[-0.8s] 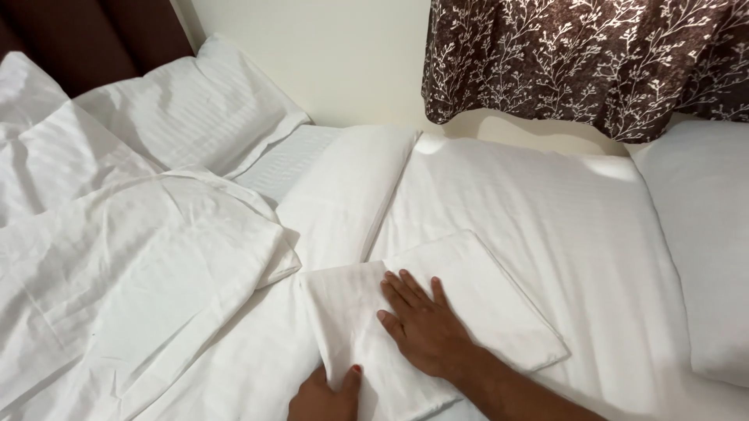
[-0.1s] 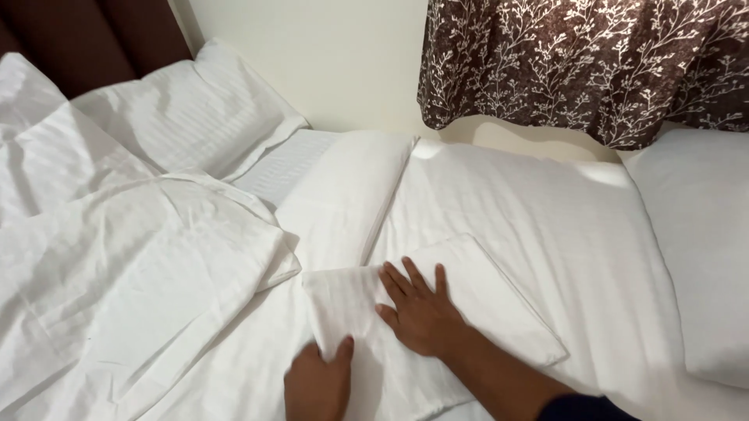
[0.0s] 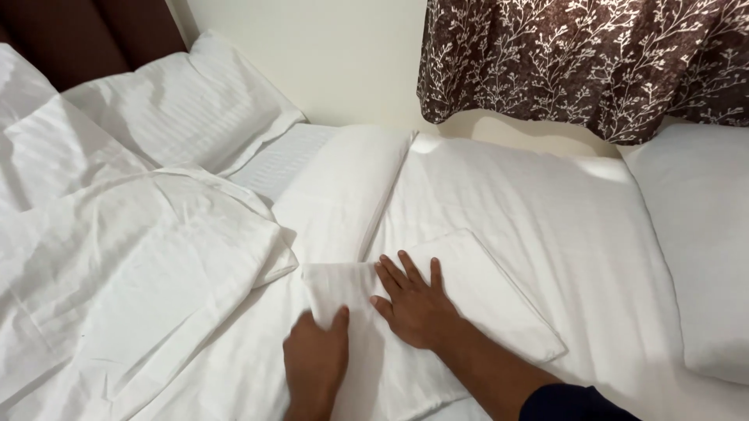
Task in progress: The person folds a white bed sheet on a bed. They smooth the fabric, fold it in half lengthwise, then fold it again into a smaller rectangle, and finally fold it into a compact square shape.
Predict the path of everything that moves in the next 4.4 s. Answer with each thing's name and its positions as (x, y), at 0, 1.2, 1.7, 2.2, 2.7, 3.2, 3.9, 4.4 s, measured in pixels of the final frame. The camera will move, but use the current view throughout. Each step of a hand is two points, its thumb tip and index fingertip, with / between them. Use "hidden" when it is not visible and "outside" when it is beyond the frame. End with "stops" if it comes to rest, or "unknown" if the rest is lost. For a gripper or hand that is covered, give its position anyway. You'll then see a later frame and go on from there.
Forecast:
folded white bed sheet: (428, 320) (425, 321) (436, 312) (445, 286) (469, 299) stops
left hand: (344, 313)/(325, 328) (376, 387)/(348, 370) unknown
right hand: (375, 301)/(383, 266) (347, 323)/(381, 292) (357, 302)/(351, 276) (428, 246)/(422, 215) (475, 259)/(471, 235) (481, 270)/(481, 248) (397, 285)/(387, 277) (457, 251)/(472, 227)

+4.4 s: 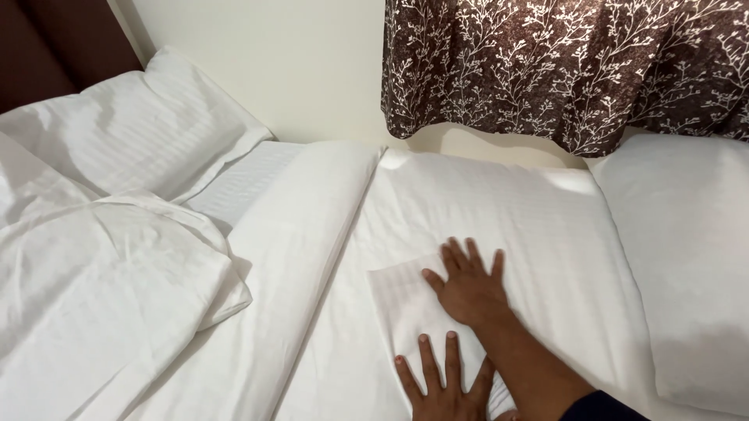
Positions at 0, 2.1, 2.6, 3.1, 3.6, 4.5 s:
folded white bed sheet: (442, 327) (439, 325) (404, 322) (353, 338) (345, 347) (341, 350)
left hand: (519, 412)/(490, 348) (432, 374)/(412, 390) (350, 347)/(335, 359) (330, 385)/(273, 381) (350, 369)/(312, 332) (366, 401)/(319, 362)
right hand: (428, 272)/(444, 246) (453, 300)/(474, 291) (425, 310)/(425, 306) (363, 397)/outside (334, 375)/(325, 329) (324, 332)/(325, 287)

